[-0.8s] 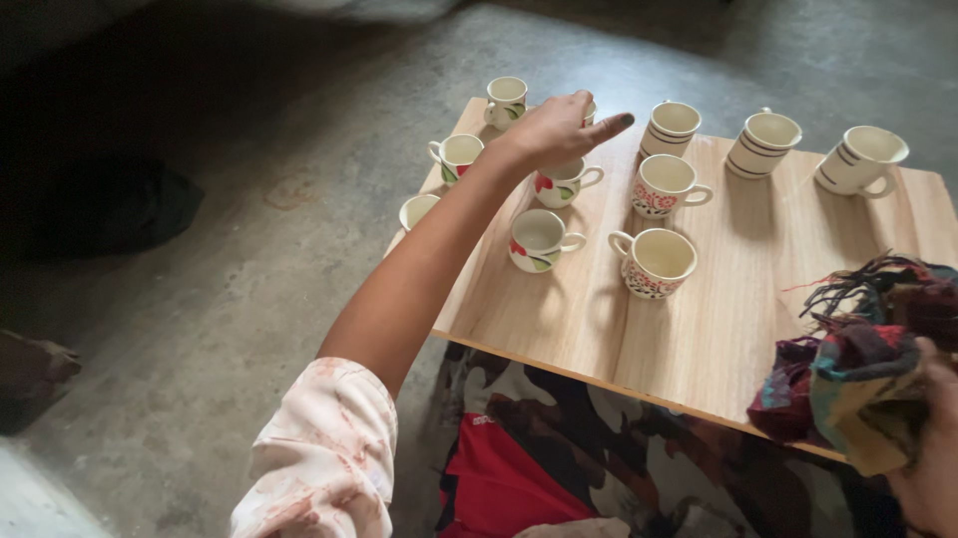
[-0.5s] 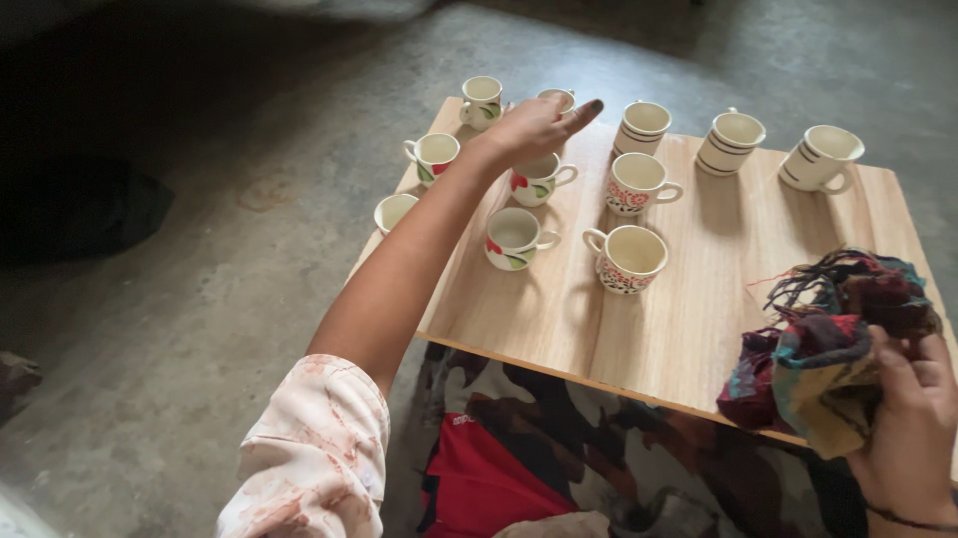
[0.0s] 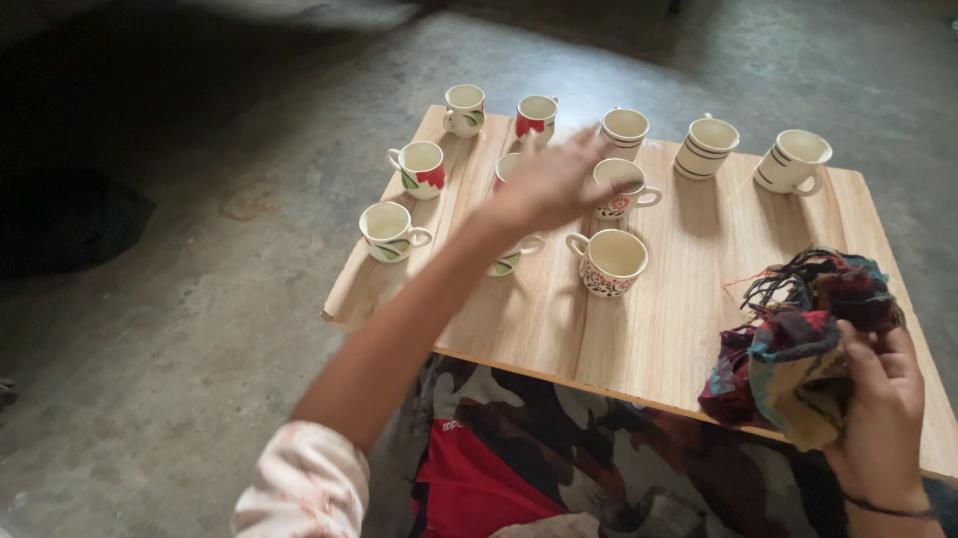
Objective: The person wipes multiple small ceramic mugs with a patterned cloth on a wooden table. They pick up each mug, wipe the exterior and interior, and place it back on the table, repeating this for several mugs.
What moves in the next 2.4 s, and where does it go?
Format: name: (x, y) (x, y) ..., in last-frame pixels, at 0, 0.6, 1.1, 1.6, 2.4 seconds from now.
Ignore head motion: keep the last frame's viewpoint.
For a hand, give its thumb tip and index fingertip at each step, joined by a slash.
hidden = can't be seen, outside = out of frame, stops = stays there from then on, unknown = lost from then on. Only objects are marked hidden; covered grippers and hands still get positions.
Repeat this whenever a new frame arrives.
patterned multicolored cloth: (793, 347) (784, 332) (817, 326) (824, 314) (825, 313)
left hand: (635, 185)/(607, 133) (683, 339)/(695, 287) (651, 335)/(637, 257) (642, 337)/(602, 250) (635, 332)/(617, 248)
right hand: (847, 327)/(844, 315) (822, 320)/(827, 288) (791, 306)/(836, 280) (762, 339)/(799, 290) (770, 333)/(803, 306)

